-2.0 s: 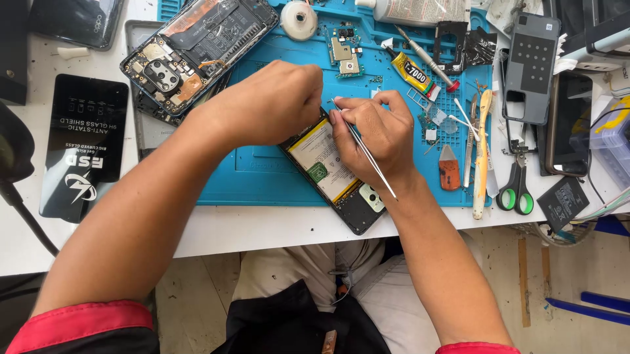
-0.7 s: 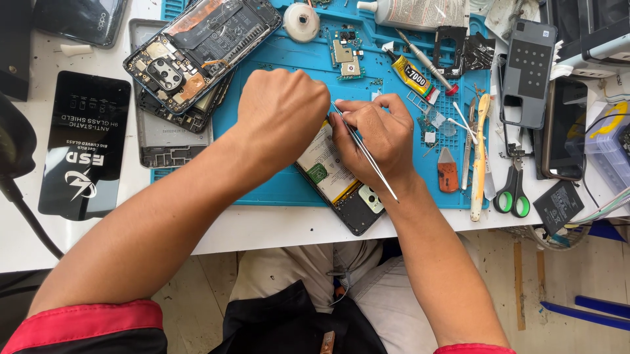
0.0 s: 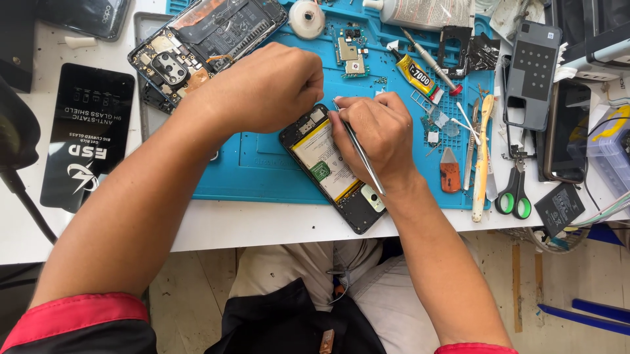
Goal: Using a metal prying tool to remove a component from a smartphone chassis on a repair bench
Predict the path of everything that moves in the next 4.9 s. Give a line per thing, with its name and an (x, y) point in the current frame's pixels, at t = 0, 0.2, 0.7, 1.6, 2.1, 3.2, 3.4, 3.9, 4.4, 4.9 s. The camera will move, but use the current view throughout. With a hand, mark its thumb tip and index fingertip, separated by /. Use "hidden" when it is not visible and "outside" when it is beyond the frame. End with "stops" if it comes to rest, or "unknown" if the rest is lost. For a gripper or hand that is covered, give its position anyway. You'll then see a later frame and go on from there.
metal tweezers: (360, 150) (361, 150) (362, 147) (360, 149) (363, 155) (359, 154) (361, 152) (365, 151) (440, 127) (477, 198)
opened smartphone with exposed white battery: (335, 169) (335, 169) (335, 169) (336, 170) (335, 171) (334, 171) (336, 171) (335, 170) (337, 170) (339, 155)
left hand: (314, 90)/(301, 101) (302, 100)/(302, 111) (301, 144)/(315, 154) (307, 97)/(298, 105) (301, 109)/(281, 113) (316, 116)/(311, 102) (309, 189)/(294, 184) (295, 170)/(326, 100) (294, 178)/(340, 133) (296, 166)/(336, 115)
right hand: (332, 111)/(341, 121) (331, 110)/(341, 118) (332, 110)/(344, 117) (327, 111)/(341, 121) (333, 111)/(340, 121) (329, 112)/(336, 120) (331, 112)/(342, 120) (332, 113)/(339, 115) (410, 92)/(432, 95) (439, 164)/(455, 157)

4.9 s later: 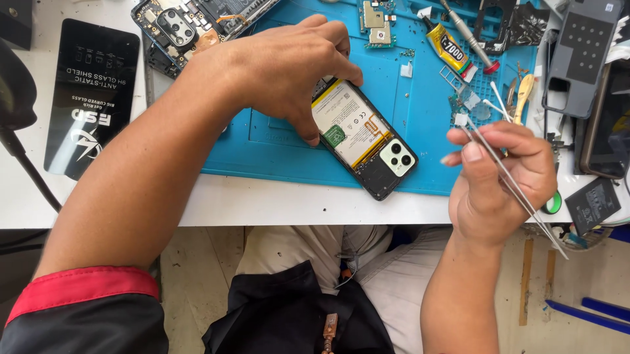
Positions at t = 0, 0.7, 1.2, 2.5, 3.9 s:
metal tweezers: (514, 187) (465, 219) (464, 211) (450, 227) (443, 227)
opened smartphone with exposed white battery: (357, 133) (357, 115) (361, 115) stops
left hand: (311, 142)/(358, 87) (314, 121)/(350, 68) (331, 146)/(329, 55) (338, 147)/(326, 65) (341, 149)/(327, 70)
right hand: (473, 146)/(491, 139) (413, 201)/(426, 194) (409, 199)/(418, 195) (403, 197)/(415, 205) (393, 193)/(403, 198)

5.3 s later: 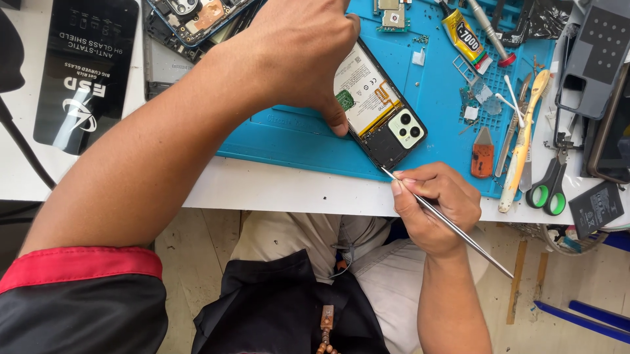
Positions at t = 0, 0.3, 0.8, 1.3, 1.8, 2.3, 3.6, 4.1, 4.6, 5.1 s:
metal tweezers: (447, 222) (446, 222) (455, 221) (444, 224) (454, 226) (445, 219) (464, 209) (455, 209) (470, 206) (450, 206)
left hand: (338, 135)/(331, 44) (340, 134)/(332, 44) (342, 135)/(331, 42) (338, 134)/(337, 40) (340, 133)/(340, 38) (339, 135)/(338, 41) (336, 125)/(349, 40) (335, 129)/(344, 43) (335, 131)/(347, 38) (339, 130)/(343, 43)
right hand: (394, 180)/(406, 189) (394, 179)/(404, 189) (406, 176)/(416, 190) (396, 176)/(405, 186) (405, 179)/(414, 191) (390, 177)/(401, 185) (410, 178)/(425, 187) (404, 177)/(417, 185) (413, 181)/(427, 187) (398, 174)/(410, 182)

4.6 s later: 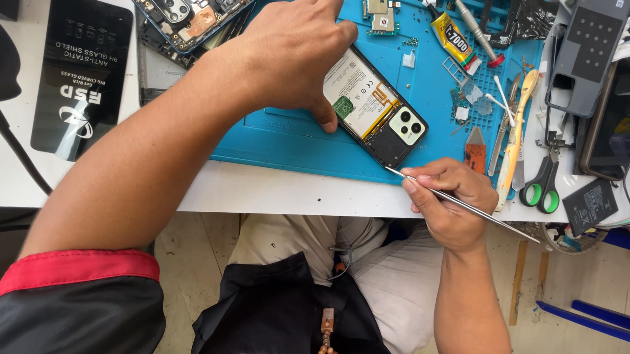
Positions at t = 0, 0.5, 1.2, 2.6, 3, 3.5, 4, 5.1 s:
metal tweezers: (463, 205) (443, 205) (455, 208) (465, 212) (460, 208) (470, 203) (453, 206) (465, 205)
right hand: (407, 181)/(421, 186) (392, 174)/(404, 182) (401, 175)/(416, 185) (412, 176)/(425, 186) (402, 176)/(415, 185) (414, 173)/(426, 177) (398, 170)/(409, 182) (406, 172)/(418, 178)

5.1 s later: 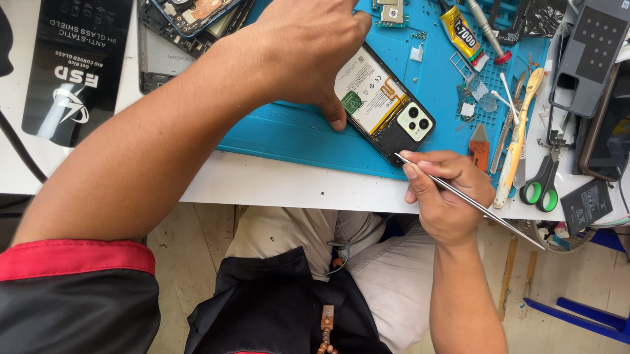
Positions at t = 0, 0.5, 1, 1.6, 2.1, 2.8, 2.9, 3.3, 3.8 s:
metal tweezers: (470, 201) (457, 202) (469, 197) (466, 197) (468, 188) (459, 199) (451, 198) (470, 196) (451, 201)
right hand: (411, 167)/(423, 172) (397, 166)/(409, 174) (404, 167)/(418, 173) (398, 165)/(412, 171) (412, 173)/(428, 168) (409, 172)/(422, 179) (404, 171)/(416, 180) (423, 172)/(435, 176) (403, 171)/(415, 179)

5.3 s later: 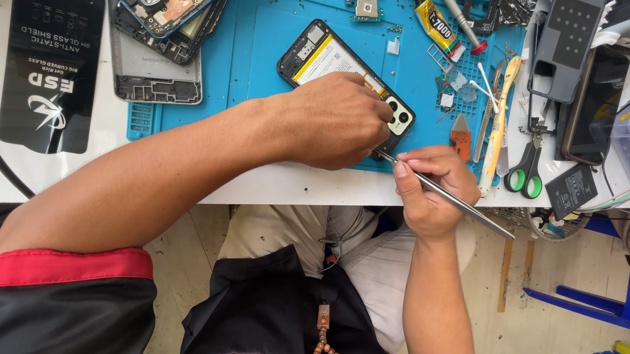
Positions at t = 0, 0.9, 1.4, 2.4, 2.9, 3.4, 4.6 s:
opened smartphone with exposed white battery: (345, 88) (343, 88) (346, 83) (346, 89) (345, 91) (356, 93) (357, 94)
left hand: (369, 140)/(354, 144) (366, 137)/(359, 139) (351, 163)/(353, 157) (382, 132)/(383, 123) (367, 124)/(359, 121) (358, 119)/(353, 20) (359, 114)/(312, 44)
right hand: (401, 161)/(413, 167) (396, 161)/(408, 168) (396, 161)/(406, 167) (402, 160)/(412, 166) (401, 161)/(411, 167) (392, 161)/(404, 165) (385, 160)/(400, 171)

